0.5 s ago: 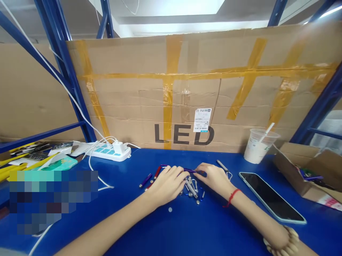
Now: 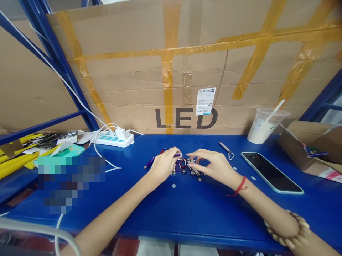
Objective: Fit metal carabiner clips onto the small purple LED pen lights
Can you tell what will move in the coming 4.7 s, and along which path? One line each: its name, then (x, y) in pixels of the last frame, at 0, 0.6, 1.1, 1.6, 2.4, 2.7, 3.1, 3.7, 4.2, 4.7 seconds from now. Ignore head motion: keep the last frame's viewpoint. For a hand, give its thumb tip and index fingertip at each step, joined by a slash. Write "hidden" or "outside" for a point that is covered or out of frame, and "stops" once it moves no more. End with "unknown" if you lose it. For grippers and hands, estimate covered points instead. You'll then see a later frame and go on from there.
purple LED pen light: (177, 155) (175, 154) (173, 158) (175, 162) (183, 161) (182, 161) (181, 162) (177, 159) (174, 158) (173, 160)
left hand: (179, 155)/(179, 156) (177, 153)/(177, 153) (178, 155)/(177, 155) (181, 158)/(176, 161) (184, 162)/(183, 161) (184, 162)/(182, 161) (185, 165)/(182, 161) (182, 161)/(179, 158) (182, 160)/(175, 157) (178, 157)/(173, 160)
right hand: (190, 165)/(186, 158) (180, 184)/(171, 174) (182, 177)/(178, 174) (183, 177)/(182, 174) (190, 163)/(185, 161) (190, 163)/(185, 161) (188, 165)/(183, 163) (198, 152)/(199, 154) (191, 161)/(189, 162) (186, 174)/(183, 168)

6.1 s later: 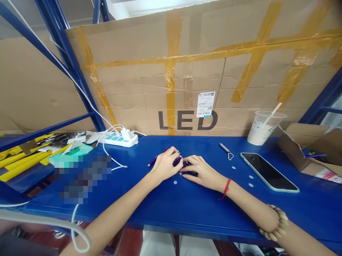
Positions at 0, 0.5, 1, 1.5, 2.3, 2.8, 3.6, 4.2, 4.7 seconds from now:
purple LED pen light: (177, 161) (178, 162) (178, 163) (179, 158) (181, 160) (180, 160) (184, 160) (177, 152) (174, 155)
left hand: (181, 158)/(178, 160) (182, 159)/(180, 160) (183, 160)/(180, 162) (182, 157)/(182, 156) (185, 161)/(186, 160) (182, 160)/(184, 158) (184, 159)/(188, 156) (180, 153)/(182, 150) (180, 155)/(179, 153)
right hand: (184, 174)/(179, 173) (183, 175)/(179, 173) (182, 176)/(181, 176) (183, 176)/(182, 175) (188, 162)/(185, 162) (186, 164)/(182, 163) (189, 161)/(188, 162) (190, 160)/(188, 160) (182, 179)/(175, 166)

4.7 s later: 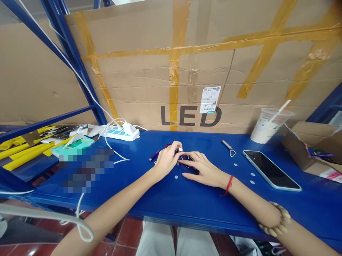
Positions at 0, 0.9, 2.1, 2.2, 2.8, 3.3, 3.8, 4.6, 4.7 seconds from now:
left hand: (183, 151)/(182, 149) (178, 145)/(179, 141) (184, 151)/(185, 149) (184, 151)/(185, 149) (186, 153)/(183, 154) (185, 152)/(182, 155) (183, 150)/(185, 148) stops
right hand: (184, 174)/(177, 162) (197, 153)/(193, 154) (199, 159)/(194, 156) (199, 160)/(194, 156) (200, 150)/(195, 149) (199, 152)/(194, 153) (200, 155)/(193, 153) (202, 151)/(197, 149) (201, 153)/(197, 151)

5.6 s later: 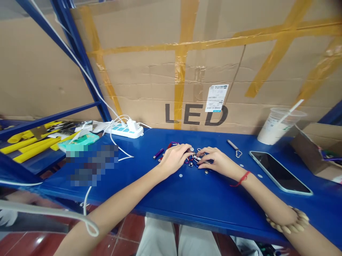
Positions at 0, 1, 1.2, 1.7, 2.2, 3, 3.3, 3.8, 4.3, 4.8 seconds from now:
purple LED pen light: (188, 151) (185, 153) (183, 155) (182, 154) (187, 157) (190, 157) (192, 158) (194, 166) (194, 160) (185, 151)
silver LED pen light: (197, 159) (203, 159) (204, 159) (206, 158) hidden hidden hidden hidden hidden (203, 157)
left hand: (192, 152)/(191, 149) (191, 154)/(189, 153) (190, 153)/(186, 154) (189, 153)/(182, 156) (192, 159)/(190, 157) (193, 158)/(190, 158) (193, 160)/(190, 159) (196, 167)/(191, 169) (197, 163)/(196, 161) (191, 153)/(188, 151)
right hand: (198, 167)/(197, 165) (199, 165)/(198, 158) (199, 165)/(199, 162) (200, 162)/(199, 160) (200, 159)/(203, 158) (200, 152)/(200, 153) (198, 158)/(198, 158) (200, 166)/(201, 166) (201, 159)/(198, 160) (207, 147)/(205, 147)

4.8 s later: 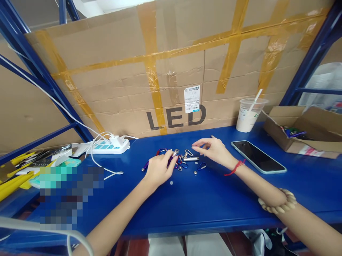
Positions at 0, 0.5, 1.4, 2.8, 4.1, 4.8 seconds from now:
purple LED pen light: (172, 158) (167, 155) (157, 151) (164, 154) (169, 157) (170, 156)
purple metal carabiner clip: hidden hidden hidden (178, 166) (180, 161) (183, 160)
left hand: (177, 159)/(175, 157) (171, 153)/(167, 153) (160, 148)/(159, 156) (168, 150)/(168, 157) (180, 158)/(172, 162) (181, 156)/(174, 161)
right hand: (191, 149)/(191, 149) (189, 165)/(185, 153) (180, 181)/(174, 167) (181, 169)/(183, 170) (180, 160)/(177, 159) (181, 161)/(180, 159)

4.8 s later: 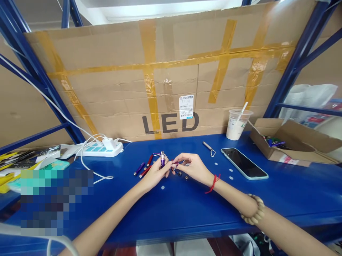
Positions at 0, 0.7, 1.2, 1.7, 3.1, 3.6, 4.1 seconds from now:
purple LED pen light: (162, 160) (161, 162) (161, 162) (166, 161) (175, 153) (202, 147) (203, 148)
purple metal carabiner clip: (175, 164) (172, 165) (174, 169) (176, 155) hidden hidden (211, 155)
left hand: (173, 160)/(166, 165) (172, 162)/(163, 166) (171, 162)/(164, 167) (169, 161)/(169, 167) (166, 158)/(161, 156) (164, 159)/(163, 156) (161, 158)/(160, 155)
right hand: (173, 165)/(172, 163) (173, 174)/(171, 171) (171, 172)/(174, 174) (179, 158)/(177, 160) (181, 153)/(176, 149) (206, 149)/(205, 149) (210, 136)/(208, 137)

